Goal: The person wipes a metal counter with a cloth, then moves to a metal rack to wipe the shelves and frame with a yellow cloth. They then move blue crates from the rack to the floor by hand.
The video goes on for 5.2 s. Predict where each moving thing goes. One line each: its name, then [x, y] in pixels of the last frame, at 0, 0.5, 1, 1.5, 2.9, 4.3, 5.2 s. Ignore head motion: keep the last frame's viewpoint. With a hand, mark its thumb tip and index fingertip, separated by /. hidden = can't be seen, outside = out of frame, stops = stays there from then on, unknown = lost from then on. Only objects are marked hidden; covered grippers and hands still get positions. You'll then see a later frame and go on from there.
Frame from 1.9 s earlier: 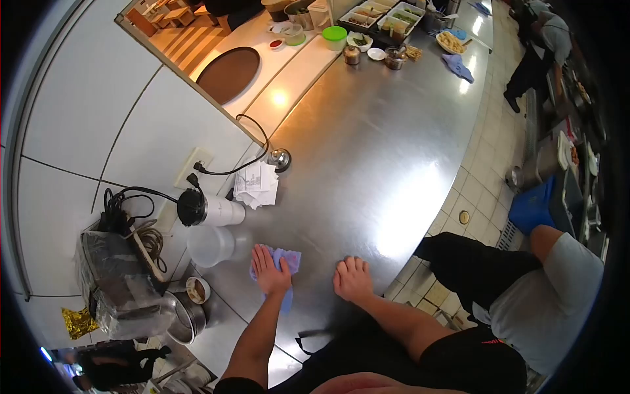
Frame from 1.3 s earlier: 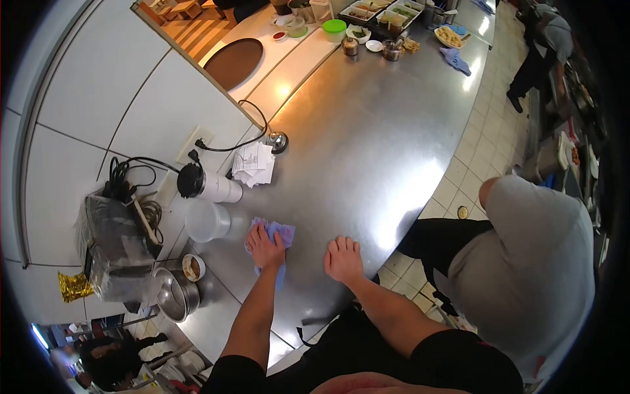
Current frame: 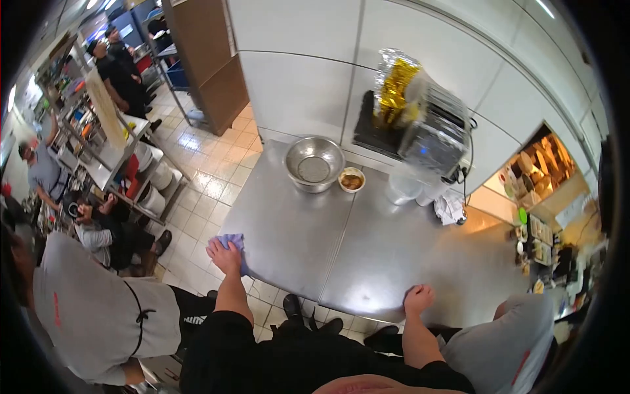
purple cleaning cloth: [232, 246] [217, 244] [218, 248] [255, 267] [216, 240] [281, 148] [274, 213]
left hand: [229, 242]/[215, 238] [208, 238]/[207, 246] [207, 240]/[208, 250] [249, 264]/[248, 277] [214, 239]/[209, 247] [286, 146]/[272, 139] [285, 213]/[276, 199]
right hand: [420, 288]/[422, 288] [405, 287]/[409, 289] [406, 286]/[410, 290] [402, 283]/[406, 286] stops

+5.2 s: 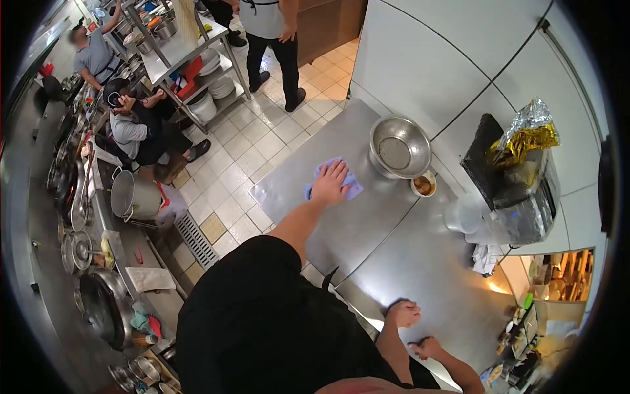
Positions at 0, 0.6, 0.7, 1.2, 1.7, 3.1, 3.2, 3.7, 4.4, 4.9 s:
purple cleaning cloth: [337, 180] [342, 235] [352, 252] [407, 308] [428, 322] [441, 322] [441, 322] [442, 318] [439, 317] [424, 325]
left hand: [348, 186]/[346, 167] [348, 238]/[347, 215] [357, 257]/[359, 233] [408, 279]/[408, 280] [402, 268]/[404, 250] [408, 270]/[415, 249] unknown
right hand: [414, 303]/[414, 307] [412, 305]/[414, 308] [414, 306]/[416, 309] [392, 301]/[407, 292] [432, 314]/[444, 313] [445, 312]/[455, 308] [445, 312]/[454, 308] [447, 307]/[458, 303] [446, 307]/[457, 303] [423, 316]/[435, 312]

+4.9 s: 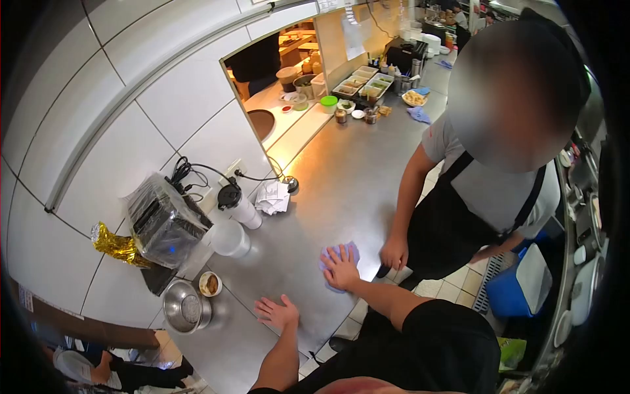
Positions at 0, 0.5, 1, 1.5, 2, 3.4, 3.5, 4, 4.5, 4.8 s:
purple cleaning cloth: [340, 264] [325, 250] [336, 210] [340, 185] [342, 206] [384, 194] [383, 186] [362, 151] [330, 143] [302, 162]
left hand: [283, 297]/[261, 299] [284, 297]/[262, 298] [285, 294]/[263, 295] [285, 292]/[263, 294] [285, 295]/[263, 297] [286, 278]/[266, 285] [295, 260]/[276, 269] [297, 251]/[278, 264] stops
right hand: [328, 270]/[324, 257] [315, 259]/[309, 247] [324, 197]/[322, 193] [335, 192]/[329, 183] [344, 199]/[343, 200] [376, 198]/[374, 183] [375, 189]/[373, 175] [355, 152]/[355, 140] [318, 141]/[318, 133] [296, 173]/[289, 166]

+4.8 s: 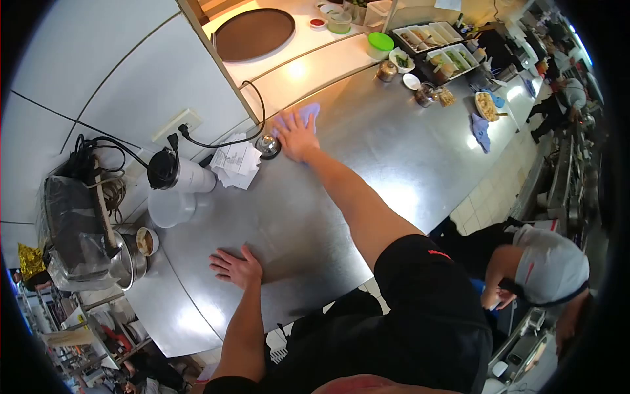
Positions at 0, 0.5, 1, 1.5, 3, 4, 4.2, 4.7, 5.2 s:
purple cleaning cloth: [298, 123] [378, 130] [353, 90] [338, 64] [281, 279] [255, 306] [255, 292] [229, 296] [220, 304]
right hand: [281, 137]/[277, 121] [368, 117]/[384, 108] [334, 83]/[346, 72] [318, 58]/[327, 48] [290, 273]/[284, 259] [306, 298]/[312, 295] [305, 300]/[312, 297] [301, 300]/[310, 299] [243, 322]/[242, 318]

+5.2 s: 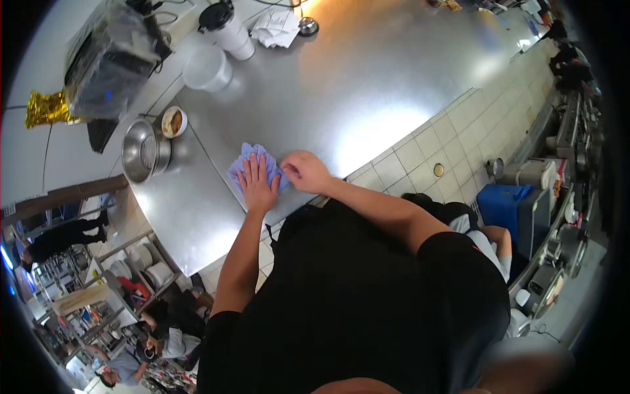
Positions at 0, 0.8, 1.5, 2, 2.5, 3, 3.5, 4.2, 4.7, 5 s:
purple cleaning cloth: [257, 168] [237, 203] [272, 163] [291, 145] [333, 110] [285, 150] [296, 146] [273, 155] [278, 139] [278, 137]
left hand: [276, 177]/[260, 157] [179, 253]/[166, 253] [170, 244]/[164, 247] [169, 244]/[165, 245] [169, 241]/[169, 246] stops
right hand: [287, 172]/[287, 167] [242, 219]/[231, 203] [259, 157]/[279, 138] [273, 148]/[282, 136] [316, 112]/[328, 97] [273, 165]/[271, 153] [278, 159]/[277, 152] [291, 140]/[298, 118] [271, 157]/[279, 135] [274, 153]/[279, 132]

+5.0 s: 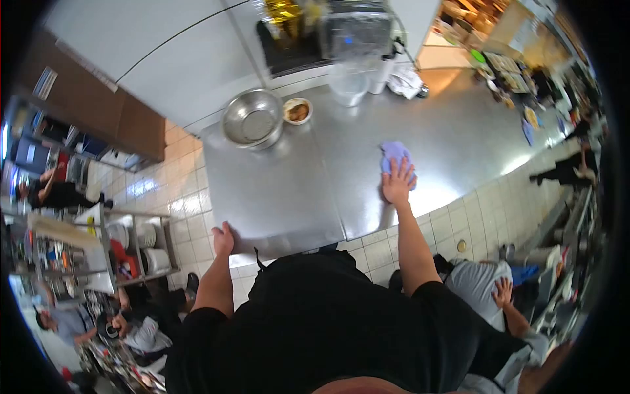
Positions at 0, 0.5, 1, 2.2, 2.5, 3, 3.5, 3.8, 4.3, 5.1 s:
yellow cleaning cloth: hidden [91, 223] [91, 223] [91, 223] [91, 223] [91, 223] [91, 223] [91, 223] [87, 222] [76, 122]
left hand: [225, 223]/[218, 231] [225, 225]/[217, 226] [202, 291]/[202, 297] [162, 278]/[164, 277] [119, 250]/[116, 252] [75, 238]/[69, 245] [90, 213]/[84, 215] [87, 211]/[85, 218] [87, 215]/[84, 226] [76, 124]/[75, 121]
right hand: [385, 174]/[394, 158] [319, 205]/[325, 191] [208, 235]/[218, 226] [216, 209]/[227, 212] [199, 150]/[204, 151] [202, 180]/[205, 184] [172, 165]/[176, 167] [139, 179]/[145, 178] [164, 169]/[168, 170] [42, 125]/[40, 123]

